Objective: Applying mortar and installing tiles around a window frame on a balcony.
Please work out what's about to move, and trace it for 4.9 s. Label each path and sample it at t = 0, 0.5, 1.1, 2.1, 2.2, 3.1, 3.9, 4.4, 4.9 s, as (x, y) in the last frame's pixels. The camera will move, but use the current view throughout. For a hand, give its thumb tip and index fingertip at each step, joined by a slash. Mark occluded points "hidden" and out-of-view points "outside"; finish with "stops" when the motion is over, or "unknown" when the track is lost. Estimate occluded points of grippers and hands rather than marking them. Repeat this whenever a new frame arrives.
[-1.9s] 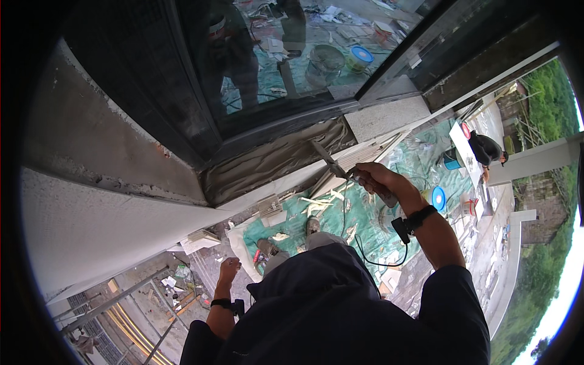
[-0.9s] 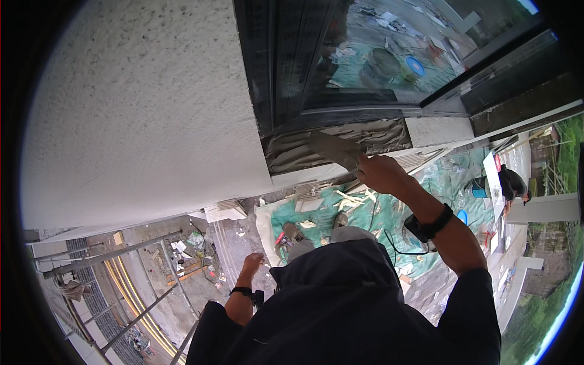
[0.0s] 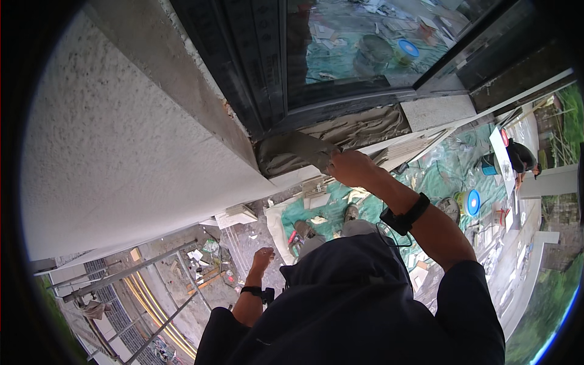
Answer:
steel trowel with wooden handle: (319, 155) (307, 178) (385, 152) (413, 148) (413, 151) (408, 167) (379, 151) (407, 182) (402, 169)
left hand: (272, 249)/(273, 251) (272, 249)/(273, 252) (273, 249)/(275, 251) (301, 245)/(301, 246) (307, 245)/(306, 246) (319, 243)/(316, 248) (307, 277)/(305, 280) (319, 247)/(317, 248) (309, 261)/(308, 265)
right hand: (331, 168)/(340, 161) (319, 186)/(328, 188) (393, 161)/(400, 158) (424, 152)/(423, 158) (424, 157)/(423, 160) (416, 185)/(419, 183) (381, 168)/(387, 164) (415, 205)/(419, 198) (415, 199)/(415, 186)

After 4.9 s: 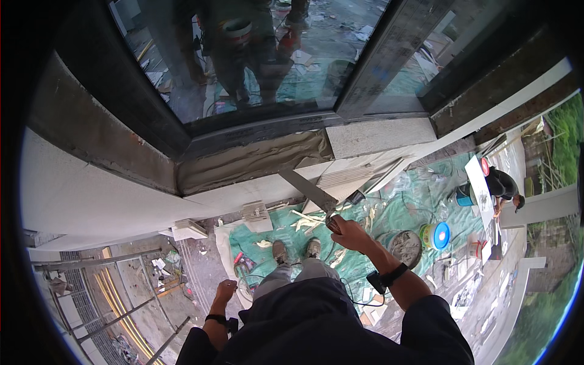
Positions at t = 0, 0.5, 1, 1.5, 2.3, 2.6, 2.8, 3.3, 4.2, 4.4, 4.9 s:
steel trowel with wooden handle: (321, 200) (340, 182) (356, 157) (347, 173) (347, 166) (330, 169) (302, 172) (305, 174) (426, 284) (420, 293) (413, 286)
left hand: (235, 281)/(236, 284) (244, 274)/(245, 276) (245, 277)/(246, 278) (245, 278)/(246, 279) (244, 280)/(245, 281) (242, 280)/(243, 281) (241, 279)/(242, 280) (242, 282)/(243, 284) (301, 233)/(296, 236) (344, 227)/(332, 229) (361, 247)/(357, 241)
right hand: (333, 234)/(337, 219) (354, 217)/(355, 207) (368, 191)/(370, 184) (368, 204)/(369, 196) (354, 201)/(359, 194) (321, 200)/(326, 198) (298, 205)/(303, 202) (314, 211)/(319, 199) (416, 303)/(419, 302) (412, 310)/(414, 309) (407, 301)/(407, 301)

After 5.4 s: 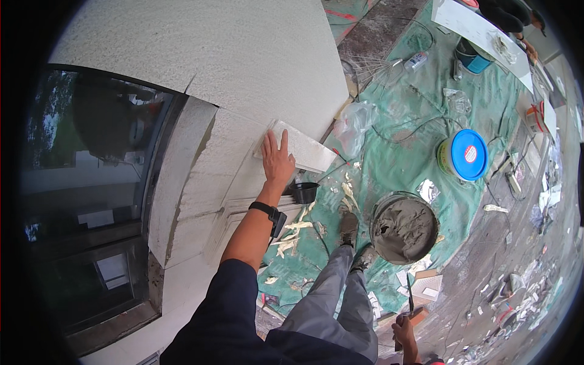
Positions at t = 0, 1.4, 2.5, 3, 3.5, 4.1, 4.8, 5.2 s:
steel trowel with wooden handle: (411, 299) (390, 250) (429, 269) (417, 247) (395, 259) (411, 283) (405, 316) (386, 305)
long narrow tile with textured back: (302, 150) (341, 292) (327, 248) (320, 233) (311, 238) (360, 254) (381, 263) (383, 264)
left hand: (288, 154)/(282, 131) (311, 331)/(306, 326) (312, 252)/(324, 243) (301, 245)/(310, 237) (293, 248)/(301, 241) (340, 237)/(356, 236) (368, 233)/(387, 233) (364, 252)/(379, 249)
right hand: (394, 325)/(400, 323) (382, 272)/(364, 263) (420, 297)/(426, 293) (424, 263)/(424, 261) (397, 274)/(399, 268) (392, 318)/(403, 307) (398, 332)/(402, 326) (396, 332)/(399, 332)

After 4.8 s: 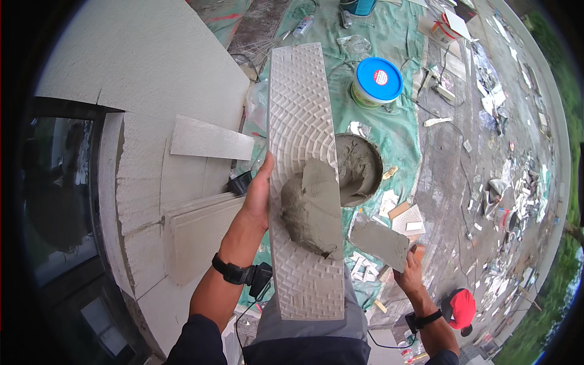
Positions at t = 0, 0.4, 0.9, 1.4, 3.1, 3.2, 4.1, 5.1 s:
steel trowel with wooden handle: (389, 247) (351, 237) (357, 238) (377, 191) (345, 247) (345, 245) (375, 158) (347, 261)
long narrow tile with textured back: (306, 182) (313, 186) (317, 189) (313, 194) (301, 174) (301, 175) (311, 189) (301, 174)
left hand: (270, 152)/(298, 151) (280, 178)/(304, 175) (289, 194)/(308, 192) (290, 201)/(305, 197) (272, 165)/(286, 160) (272, 167)/(287, 162) (283, 190)/(302, 188) (273, 163)/(290, 161)
right hand: (392, 267)/(392, 259) (380, 261)/(387, 262) (380, 262)/(389, 258) (395, 223)/(397, 225) (359, 289)/(370, 279) (360, 287)/(371, 277) (382, 196)/(393, 194) (377, 276)/(382, 277)

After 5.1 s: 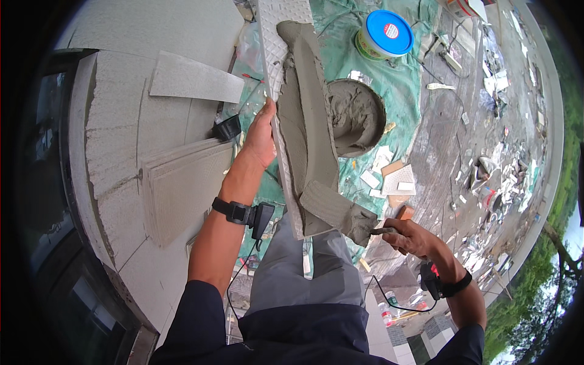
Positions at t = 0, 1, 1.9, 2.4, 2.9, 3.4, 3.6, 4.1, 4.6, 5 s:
steel trowel with wooden handle: (350, 218) (359, 119) (382, 132) (423, 104) (401, 115) (363, 170) (402, 110) (424, 84) (362, 144) (353, 189)
long narrow tile with textured back: (304, 114) (315, 131) (317, 142) (323, 155) (321, 152) (311, 155) (321, 153) (324, 155) (322, 148) (322, 144)
left hand: (272, 99)/(292, 99) (279, 122)/(302, 122) (287, 133)/(303, 137) (285, 160)/(295, 168) (285, 162)/(294, 168) (281, 153)/(290, 159) (286, 160)/(294, 165) (288, 162)/(298, 169) (295, 151)/(306, 156) (295, 142)/(300, 151)
right hand: (385, 237)/(386, 238) (387, 156)/(384, 163) (410, 165)/(420, 162) (448, 143)/(457, 141) (420, 148)/(415, 163) (386, 201)/(395, 200) (422, 145)/(426, 149) (441, 111)/(439, 125) (401, 163)/(402, 180) (386, 213)/(393, 211)

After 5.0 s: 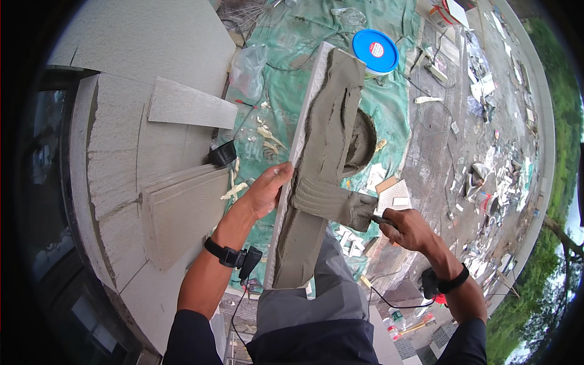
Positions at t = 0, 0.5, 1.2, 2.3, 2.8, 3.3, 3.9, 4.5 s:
steel trowel with wooden handle: (349, 207) (411, 102) (379, 148) (384, 146) (338, 244) (350, 252) (379, 225) (359, 221)
long narrow tile with textured back: (317, 166) (323, 173) (320, 177) (316, 178) (305, 149) (299, 144) (290, 140) (284, 142)
left hand: (291, 165)/(297, 174) (288, 180)/(291, 192) (293, 183)/(303, 193) (286, 181)/(297, 186) (283, 136)/(291, 136) (260, 105)/(274, 104) (252, 112)/(267, 107) (249, 126)/(266, 121)
right hand: (382, 227)/(389, 224) (440, 135)/(448, 134) (416, 172)/(415, 189) (419, 162)/(418, 181) (373, 253)/(376, 262) (377, 274)/(382, 272) (398, 252)/(402, 252) (389, 241)/(392, 238)

